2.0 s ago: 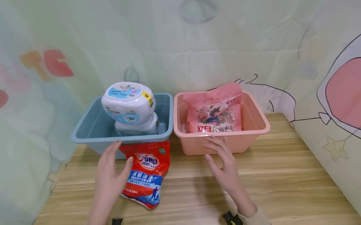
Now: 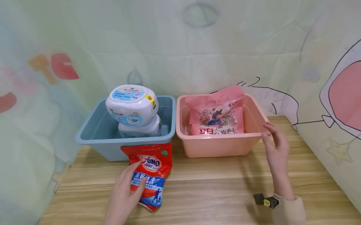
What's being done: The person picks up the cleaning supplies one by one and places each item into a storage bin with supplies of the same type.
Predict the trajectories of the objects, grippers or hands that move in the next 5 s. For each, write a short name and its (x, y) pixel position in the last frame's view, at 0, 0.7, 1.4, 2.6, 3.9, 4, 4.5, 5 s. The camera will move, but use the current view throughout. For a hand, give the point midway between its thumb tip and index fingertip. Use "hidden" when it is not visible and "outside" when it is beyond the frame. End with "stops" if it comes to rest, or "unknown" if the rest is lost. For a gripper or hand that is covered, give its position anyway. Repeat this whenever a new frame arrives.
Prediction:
left hand: (138, 169) (134, 174) (128, 174) (127, 172) (128, 169) stops

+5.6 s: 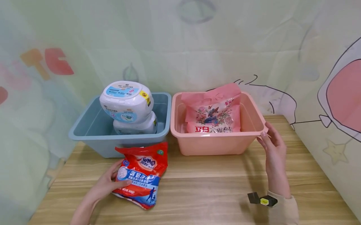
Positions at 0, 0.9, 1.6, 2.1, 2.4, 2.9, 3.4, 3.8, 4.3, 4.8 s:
red OMO detergent bag: (142, 174) (149, 179) (152, 179) (155, 181) (156, 179) (162, 178) (170, 167) (177, 157) (188, 143) (196, 123)
left hand: (122, 168) (130, 169) (130, 170) (133, 172) (133, 170) (136, 168) (142, 160) (149, 151) (158, 139) (165, 122)

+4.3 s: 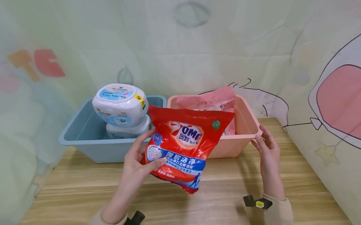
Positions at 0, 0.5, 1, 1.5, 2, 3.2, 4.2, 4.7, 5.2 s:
red OMO detergent bag: (184, 147) (192, 126) (193, 122) (194, 120) (197, 114) (198, 116) (200, 128) stops
left hand: (153, 143) (160, 125) (161, 122) (162, 121) (169, 112) (176, 115) (179, 126) (179, 127) unknown
right hand: (250, 129) (251, 129) (243, 141) (237, 149) stops

